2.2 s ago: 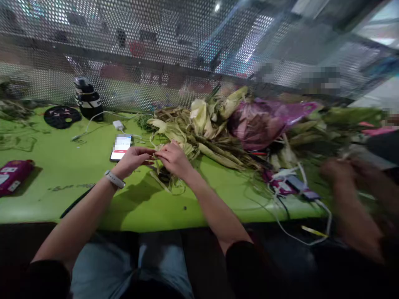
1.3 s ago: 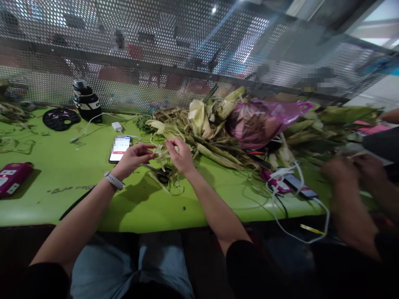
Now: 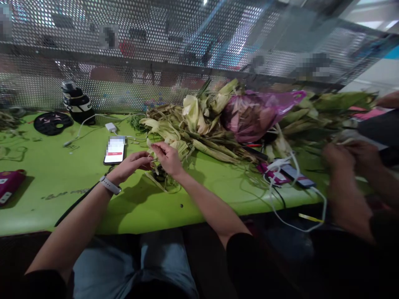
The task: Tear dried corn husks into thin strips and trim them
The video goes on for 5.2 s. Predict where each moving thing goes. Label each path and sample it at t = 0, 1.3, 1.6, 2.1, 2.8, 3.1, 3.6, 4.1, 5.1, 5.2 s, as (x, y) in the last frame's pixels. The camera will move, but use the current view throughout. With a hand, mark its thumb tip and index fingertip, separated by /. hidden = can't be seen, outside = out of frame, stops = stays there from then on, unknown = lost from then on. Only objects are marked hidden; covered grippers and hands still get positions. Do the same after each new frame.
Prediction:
pale green corn husk strip: (152, 150) (150, 150) (143, 151) (142, 153) (148, 152) stops
left hand: (154, 159)/(154, 162) (150, 152)/(146, 158) (143, 149)/(139, 154) (139, 147)/(136, 152) (151, 155)/(148, 160) (151, 155)/(152, 156) (153, 158)/(152, 163) (150, 154)/(148, 160) (147, 150)/(150, 156) (146, 150)/(151, 156)
right hand: (153, 147)/(150, 150) (164, 139)/(164, 143) (145, 163)/(146, 159) (153, 157)/(156, 159) (151, 150)/(158, 158) (150, 152)/(156, 160) (152, 148)/(158, 158) (156, 145)/(158, 159) (157, 153)/(161, 157) (156, 154)/(158, 158)

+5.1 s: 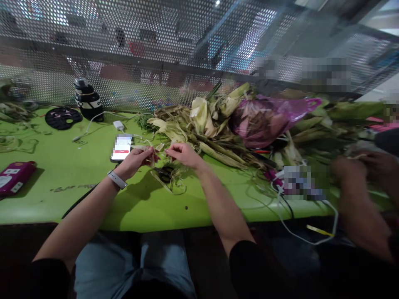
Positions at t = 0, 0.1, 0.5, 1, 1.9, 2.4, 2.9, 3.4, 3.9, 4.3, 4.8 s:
pale green corn husk strip: (157, 150) (157, 150) (156, 153) (155, 158) (158, 157) (157, 157) (152, 151) stops
left hand: (155, 149)/(157, 155) (154, 148)/(158, 155) (162, 159)/(157, 168) (165, 168)/(161, 170) (168, 173)/(167, 176) (168, 170)/(168, 179) (152, 147)/(158, 145) (154, 148)/(157, 149) (156, 152)/(155, 151) stops
right hand: (165, 152)/(168, 157) (164, 153)/(165, 158) (159, 148)/(159, 152) (154, 156)/(153, 147) (157, 148)/(159, 151) (155, 151)/(158, 152) (152, 161)/(157, 163) (150, 166)/(154, 169) (157, 157)/(156, 153) (157, 159)/(157, 160) (157, 162)/(157, 163)

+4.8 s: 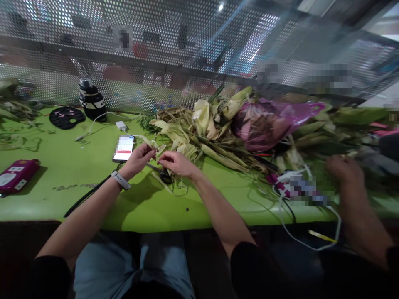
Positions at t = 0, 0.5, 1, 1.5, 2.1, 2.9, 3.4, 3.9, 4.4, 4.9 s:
pale green corn husk strip: (155, 151) (159, 152) (159, 152) (163, 154) (155, 153) (153, 155) (161, 158) (162, 152) stops
left hand: (156, 151)/(155, 153) (157, 151)/(159, 157) (163, 162)/(160, 165) (167, 168)/(162, 172) (155, 150)/(157, 151) (154, 149)/(154, 151) (163, 173)/(160, 176) (157, 162)/(159, 150) (155, 155)/(153, 152) (158, 156)/(156, 156)
right hand: (158, 163)/(159, 164) (164, 147)/(168, 150) (165, 144)/(168, 150) (160, 149)/(159, 153) (154, 160)/(159, 168) (150, 167)/(152, 170) (158, 151)/(159, 162) (172, 141)/(173, 143) (174, 139)/(175, 143) (174, 137)/(166, 147)

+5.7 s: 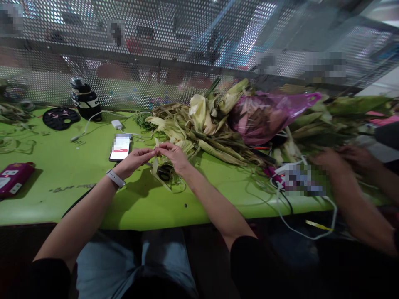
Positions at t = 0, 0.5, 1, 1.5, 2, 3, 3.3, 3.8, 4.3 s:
left hand: (156, 154)/(159, 156) (161, 160)/(159, 164) (156, 155)/(155, 157) (160, 160)/(158, 163) (157, 156)/(158, 157) (141, 141)/(139, 142) (154, 149)/(153, 164) (151, 153)/(147, 158) (151, 153)/(150, 154)
right hand: (156, 150)/(158, 149) (155, 149)/(155, 151) (164, 141)/(161, 154) (165, 146)/(166, 146) (168, 140)/(169, 141) (159, 152)/(163, 155) (155, 154)/(156, 156) (155, 157)/(152, 154) (153, 153)/(153, 152)

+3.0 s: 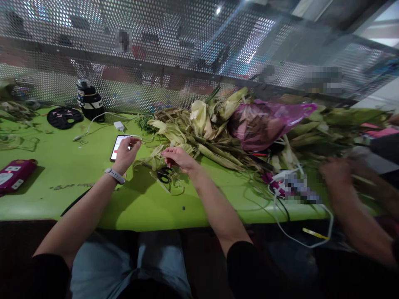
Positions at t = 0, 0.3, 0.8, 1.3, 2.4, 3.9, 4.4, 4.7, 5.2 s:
left hand: (142, 142)/(141, 143) (155, 151)/(153, 165) (151, 154)/(148, 159) (151, 155)/(150, 155) (157, 157)/(156, 153) (156, 158)/(154, 155) (154, 160)/(156, 154) (156, 157)/(154, 155) (151, 159)/(151, 156)
right hand: (159, 154)/(163, 157) (155, 156)/(157, 158) (155, 158)/(153, 155) (154, 154)/(154, 154) (161, 148)/(161, 149) (156, 154)/(155, 154) (157, 153)/(156, 154) (155, 152)/(157, 153) (161, 157)/(164, 160)

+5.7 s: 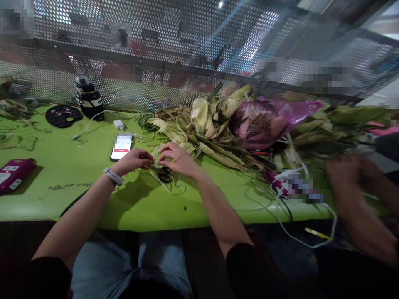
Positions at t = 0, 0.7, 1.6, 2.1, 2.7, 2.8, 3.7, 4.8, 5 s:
pale green corn husk strip: (155, 156) (156, 154) (157, 154) (157, 152) (155, 152) (154, 152) (155, 151) (155, 148) (154, 148)
left hand: (155, 164)/(153, 162) (156, 160)/(157, 155) (156, 159)/(154, 158) (155, 156)/(154, 154) (157, 155)/(154, 155) (156, 155)/(154, 154) (154, 154)/(152, 153) (152, 151)/(150, 147) (151, 152)/(152, 148)
right hand: (158, 163)/(159, 163) (157, 154)/(157, 154) (162, 165)/(162, 163) (159, 152)/(160, 152) (157, 152)/(160, 153) (156, 152)/(159, 153) (159, 150)/(158, 153) (155, 155)/(156, 152) (156, 155)/(158, 154)

